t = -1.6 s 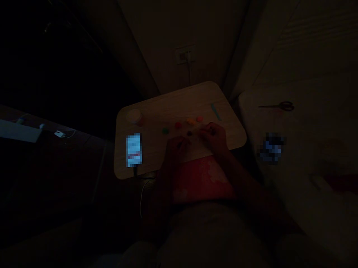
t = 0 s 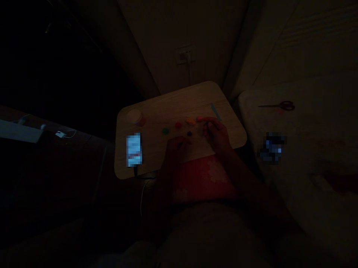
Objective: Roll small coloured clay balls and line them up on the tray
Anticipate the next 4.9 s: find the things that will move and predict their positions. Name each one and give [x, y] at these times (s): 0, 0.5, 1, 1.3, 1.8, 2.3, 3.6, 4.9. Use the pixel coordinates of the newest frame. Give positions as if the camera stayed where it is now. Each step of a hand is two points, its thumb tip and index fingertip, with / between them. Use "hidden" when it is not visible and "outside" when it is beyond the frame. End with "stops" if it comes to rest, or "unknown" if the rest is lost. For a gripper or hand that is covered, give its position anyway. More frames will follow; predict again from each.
left hand: [187, 140]/[190, 145] [188, 140]/[190, 145] [187, 140]/[190, 145] [187, 139]/[190, 145] [187, 140]/[191, 145] [187, 139]/[191, 145] [187, 140]/[191, 145] [187, 136]/[187, 128]
right hand: [207, 122]/[204, 120] [203, 125]/[202, 125] [202, 128]/[205, 128] [200, 128]/[200, 127] [204, 123]/[200, 129] [202, 126]/[200, 123] [202, 126]/[203, 127] [200, 128]/[200, 128]

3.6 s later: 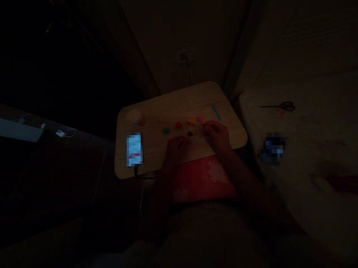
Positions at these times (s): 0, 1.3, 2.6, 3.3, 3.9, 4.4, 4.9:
left hand: [188, 140]/[191, 145] [188, 136]/[188, 128] [190, 137]/[191, 132] [189, 136]/[191, 131] [188, 136]/[190, 130] [189, 137]/[189, 133] [189, 137]/[188, 134]
right hand: [202, 126]/[203, 127] [200, 128]/[200, 128] [203, 124]/[203, 135] [198, 130]/[198, 128] [197, 132]/[194, 132] [194, 136]/[195, 132] [194, 136]/[194, 133]

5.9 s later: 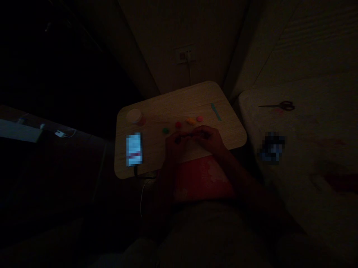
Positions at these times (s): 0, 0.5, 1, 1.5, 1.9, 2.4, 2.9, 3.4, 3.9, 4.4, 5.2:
left hand: [189, 137]/[188, 135] [189, 136]/[189, 135] [182, 136]/[178, 134] [187, 136]/[186, 130] [193, 138]/[190, 135] [194, 140]/[193, 137] [192, 138]/[192, 138] [191, 137]/[186, 145] [193, 140]/[192, 135] [192, 138]/[193, 137] [194, 139]/[195, 140]
right hand: [192, 138]/[192, 133] [192, 138]/[193, 134] [197, 134]/[193, 132] [198, 135]/[195, 127] [191, 138]/[189, 134] [192, 138]/[190, 138] [195, 136]/[193, 139] [201, 128]/[198, 134] [193, 136]/[193, 137] [193, 138]/[192, 138] [195, 138]/[196, 140]

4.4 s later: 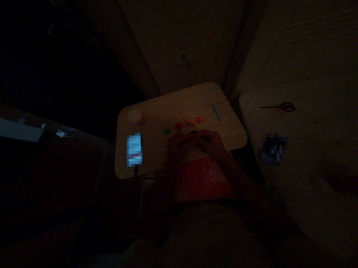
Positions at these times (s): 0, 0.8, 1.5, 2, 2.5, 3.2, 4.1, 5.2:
right hand: [193, 139]/[193, 139] [195, 138]/[196, 141] [197, 134]/[196, 135] [198, 133]/[193, 132] [197, 134]/[201, 139] [195, 136]/[191, 133] [192, 140]/[189, 139] [194, 139]/[193, 140]

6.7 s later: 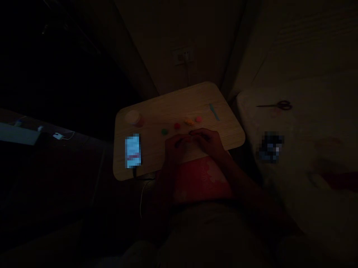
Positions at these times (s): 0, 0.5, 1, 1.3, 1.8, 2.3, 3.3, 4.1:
left hand: [188, 138]/[190, 139] [186, 138]/[189, 139] [187, 138]/[190, 140] [187, 136]/[188, 131] [187, 137]/[190, 137] [190, 139]/[188, 143] [186, 136]/[188, 135] [187, 137]/[188, 136]
right hand: [194, 136]/[191, 134] [193, 138]/[193, 137] [197, 133]/[197, 142] [198, 132]/[192, 131] [196, 134]/[195, 135] [198, 132]/[198, 127] [198, 133]/[196, 127] [195, 136]/[196, 135]

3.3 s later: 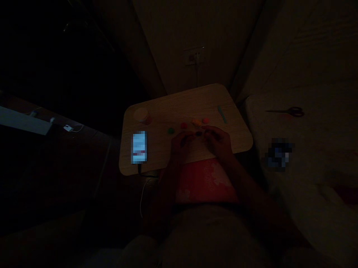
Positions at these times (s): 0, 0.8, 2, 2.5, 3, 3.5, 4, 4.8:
left hand: [192, 136]/[195, 135] [193, 137]/[194, 136] [197, 139]/[196, 141] [194, 137]/[195, 135] [194, 137]/[196, 137] [197, 141]/[194, 143] [190, 134]/[192, 140] [193, 137]/[197, 138]
right hand: [205, 133]/[203, 128] [202, 136]/[203, 136] [205, 133]/[208, 142] [204, 134]/[201, 133] [201, 136]/[201, 135] [201, 137]/[203, 137] [201, 135]/[200, 135] [202, 135]/[200, 133]

